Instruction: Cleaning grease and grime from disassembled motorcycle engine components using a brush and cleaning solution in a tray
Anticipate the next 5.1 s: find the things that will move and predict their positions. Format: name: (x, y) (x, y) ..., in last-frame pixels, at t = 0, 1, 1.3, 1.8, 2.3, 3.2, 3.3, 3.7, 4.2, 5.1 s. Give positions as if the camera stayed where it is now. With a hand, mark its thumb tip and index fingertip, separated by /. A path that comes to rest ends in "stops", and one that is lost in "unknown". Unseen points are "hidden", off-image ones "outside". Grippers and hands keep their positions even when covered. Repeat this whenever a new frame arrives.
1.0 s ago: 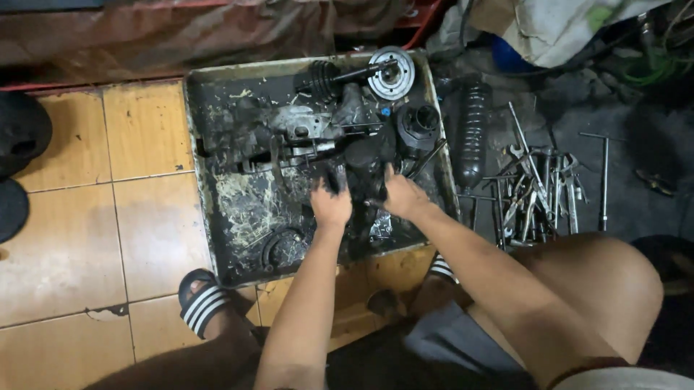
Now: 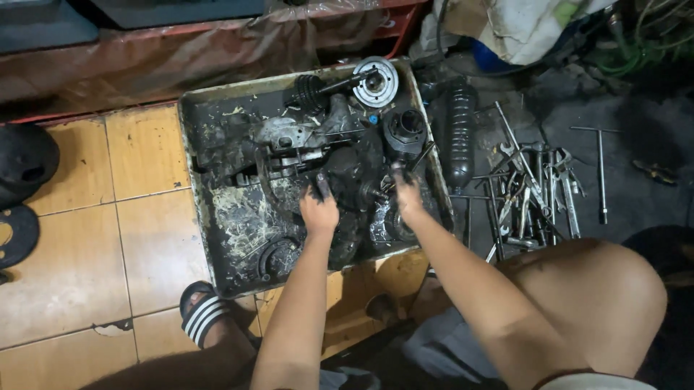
left hand: (322, 183)/(325, 190) (321, 172)/(318, 180) (335, 181)/(310, 179) (354, 205)/(324, 183) (355, 207)/(319, 182) (361, 194)/(313, 183) (362, 192)/(314, 180) (357, 198)/(316, 180) (352, 190)/(314, 184) (342, 268)/(347, 243)
right hand: (388, 180)/(388, 180) (400, 182)/(389, 190) (407, 197)/(402, 198) (360, 209)/(382, 186) (358, 211)/(377, 186) (381, 180)/(379, 173) (396, 173)/(388, 168) (389, 168)/(382, 164) (372, 163)/(376, 161) (401, 230)/(417, 217)

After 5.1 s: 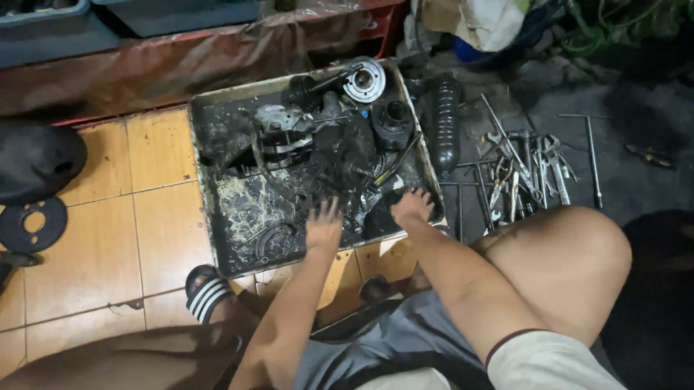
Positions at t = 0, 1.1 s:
left hand: (335, 235)/(340, 213) (263, 247)/(259, 249)
right hand: (394, 205)/(410, 194) (383, 197)/(397, 188)

